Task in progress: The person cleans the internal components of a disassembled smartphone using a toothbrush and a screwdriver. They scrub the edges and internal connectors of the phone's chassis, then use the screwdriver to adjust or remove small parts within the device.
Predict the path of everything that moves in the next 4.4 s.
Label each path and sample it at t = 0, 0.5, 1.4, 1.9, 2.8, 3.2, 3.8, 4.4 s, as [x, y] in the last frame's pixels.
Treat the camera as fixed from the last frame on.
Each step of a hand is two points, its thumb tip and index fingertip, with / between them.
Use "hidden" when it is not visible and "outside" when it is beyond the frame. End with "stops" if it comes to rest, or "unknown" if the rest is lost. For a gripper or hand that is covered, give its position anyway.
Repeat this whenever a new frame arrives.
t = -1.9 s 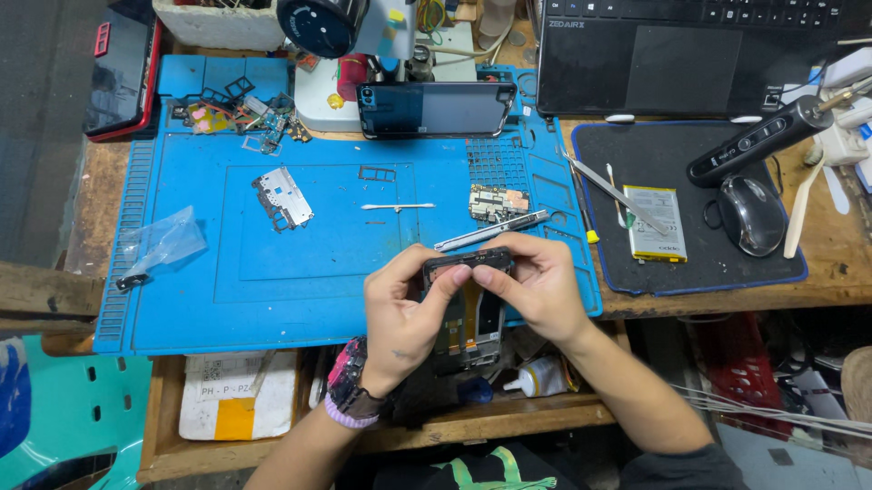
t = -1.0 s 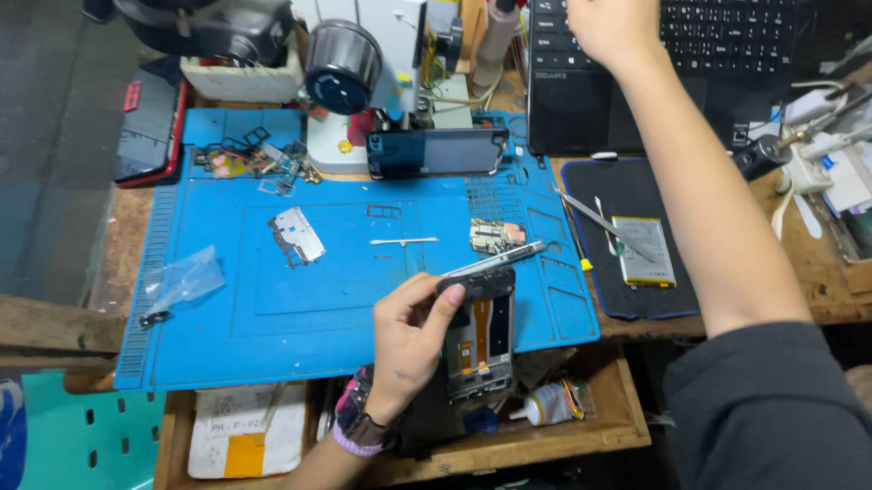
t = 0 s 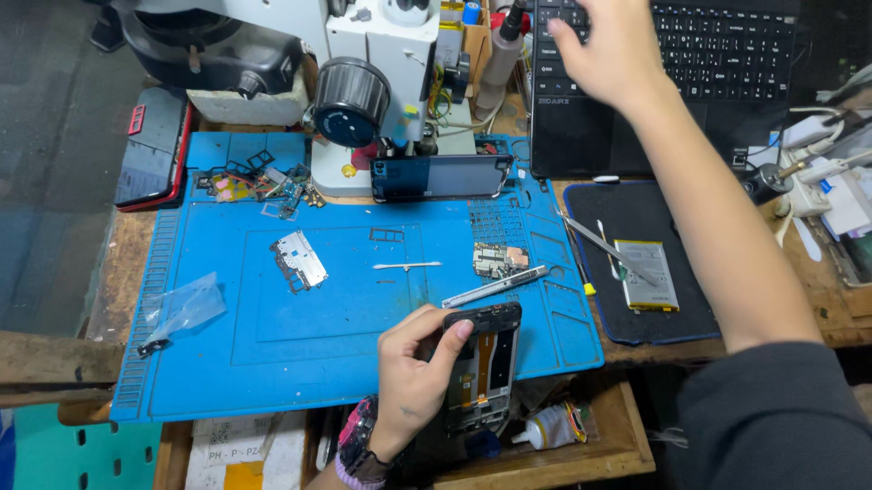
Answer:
smartphone chassis with orange flex cable: [480, 365] [487, 377] [496, 383] [531, 341] [497, 369] [496, 363] [494, 359] [485, 353]
left hand: [467, 325]/[468, 324] [485, 332]/[482, 332] [492, 339]/[487, 341] [522, 374]/[498, 312] [475, 416]/[501, 334] [481, 410]/[501, 338] [463, 383]/[460, 339] [418, 336]/[434, 314]
right hand: [557, 31]/[566, 5] [506, 342]/[498, 320] [513, 338]/[509, 335] [583, 299]/[581, 306] [603, 289]/[601, 277] [644, 242]/[634, 227] [619, 297]/[597, 281] [620, 300]/[598, 285]

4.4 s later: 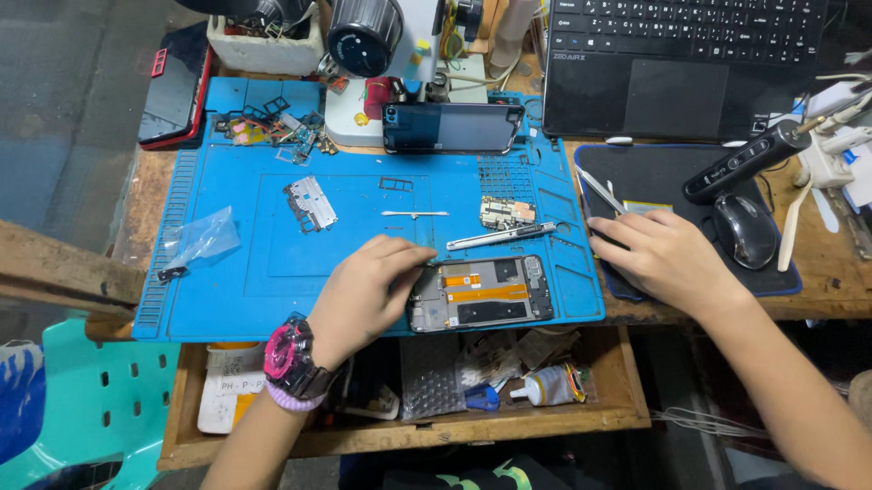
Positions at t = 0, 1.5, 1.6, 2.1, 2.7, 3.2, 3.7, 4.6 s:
black precision screwdriver with yellow cap: [587, 216] [459, 154] [459, 158] [449, 172] [607, 239] [590, 251] [591, 243] [591, 235]
left hand: [415, 272]/[432, 252] [425, 280]/[419, 264] [427, 281]/[418, 265] [427, 279]/[420, 263] [424, 282]/[418, 258] stops
right hand: [618, 254]/[597, 239] [479, 141]/[486, 132] [481, 145]/[486, 137] [469, 154]/[474, 150] [629, 233]/[651, 190] [612, 246]/[629, 206] [613, 236]/[625, 196] [618, 220]/[621, 190]

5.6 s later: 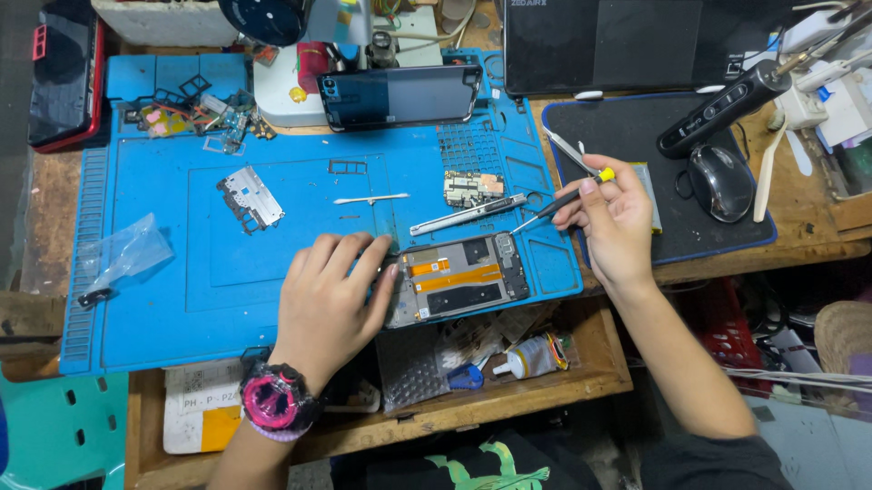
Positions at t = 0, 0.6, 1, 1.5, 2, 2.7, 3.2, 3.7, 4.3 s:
black precision screwdriver with yellow cap: [561, 203] [561, 201] [561, 203] [578, 201] [581, 211] [571, 215] [568, 215] stops
left hand: [394, 273]/[388, 241] [487, 266]/[506, 226] [487, 263]/[505, 224] [483, 264]/[503, 226] [481, 265]/[506, 226] [476, 267]/[494, 225] [476, 267]/[493, 225] unknown
right hand: [585, 182]/[584, 160] [583, 180]/[582, 158] [584, 182]/[583, 159] [605, 186]/[613, 161] [601, 203]/[625, 174] [588, 211]/[606, 181] [585, 209]/[604, 178] [585, 214]/[604, 181] [578, 214]/[601, 180]

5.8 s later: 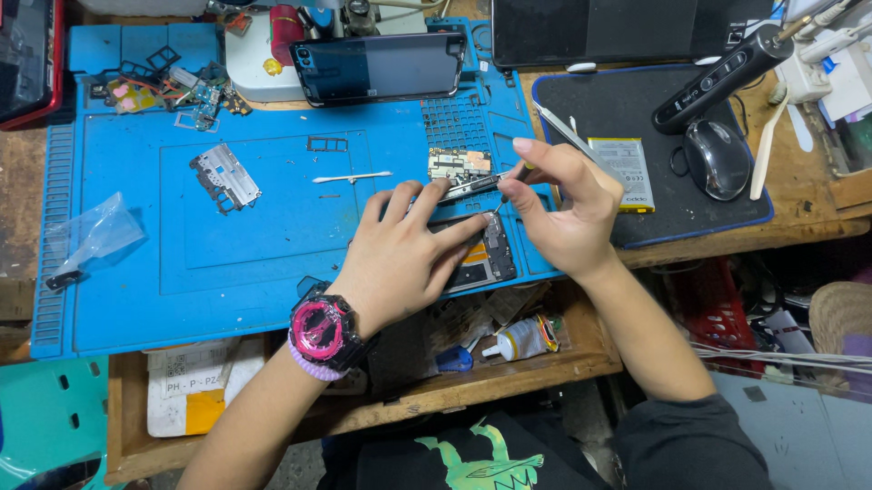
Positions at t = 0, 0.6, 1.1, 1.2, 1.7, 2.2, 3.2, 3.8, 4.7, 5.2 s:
black precision screwdriver with yellow cap: [516, 181] [513, 185] [515, 181] [516, 179] [512, 189] [513, 189] [527, 184] [516, 189] [572, 141] [420, 98]
left hand: [459, 251]/[487, 218] [458, 251]/[487, 218] [458, 251]/[486, 218] [457, 252]/[485, 217] [459, 255]/[485, 221] [458, 256]/[483, 223] [499, 300]/[516, 252] [500, 289]/[512, 251] stops
right hand: [504, 178]/[520, 143] [508, 176]/[522, 135] [518, 176]/[528, 130] [516, 176]/[530, 129] [497, 197]/[526, 153] [494, 199]/[522, 150] [497, 195]/[535, 151] [505, 203]/[525, 159] [545, 141]/[556, 116] [419, 94]/[415, 92]

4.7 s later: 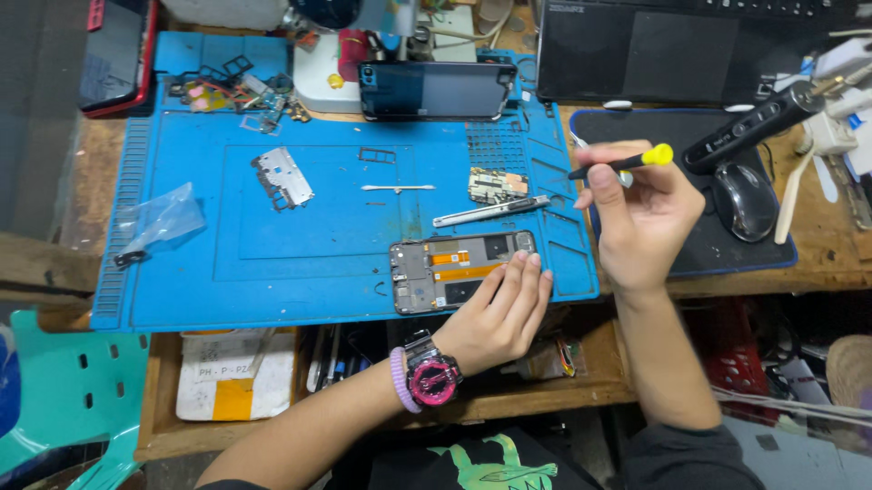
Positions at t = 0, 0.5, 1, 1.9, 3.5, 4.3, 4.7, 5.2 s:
black precision screwdriver with yellow cap: [606, 167] [464, 120] [456, 128] [598, 223] [583, 228] [580, 234] [566, 226] [544, 212]
right hand: [581, 166]/[592, 144] [463, 117]/[460, 115] [457, 126]/[453, 123] [616, 218]/[604, 213] [593, 226]/[584, 222] [586, 235]/[583, 228] [567, 225]/[564, 222] [537, 219]/[540, 210]

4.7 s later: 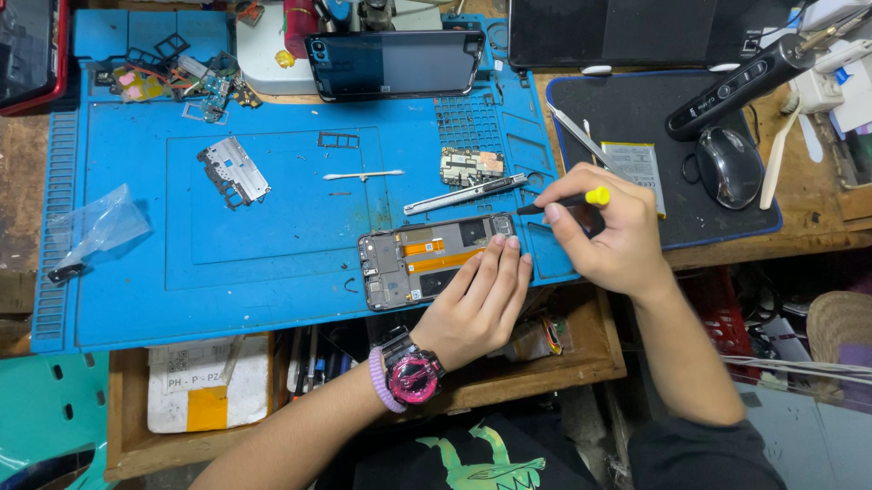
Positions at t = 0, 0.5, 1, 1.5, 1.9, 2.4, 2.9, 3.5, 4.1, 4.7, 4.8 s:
black precision screwdriver with yellow cap: [550, 206] [527, 193] [528, 186] [520, 187] [516, 202] [518, 202] [522, 189] [517, 192] [524, 196] [534, 184] [532, 188]
right hand: [552, 205]/[548, 202] [519, 201]/[522, 190] [513, 185]/[521, 174] [502, 197]/[524, 152] [508, 209]/[514, 183] [506, 213]/[531, 176] [510, 205]/[540, 164] [507, 200]/[526, 161] [507, 204]/[538, 165] [511, 194]/[550, 155] [504, 195]/[548, 156]

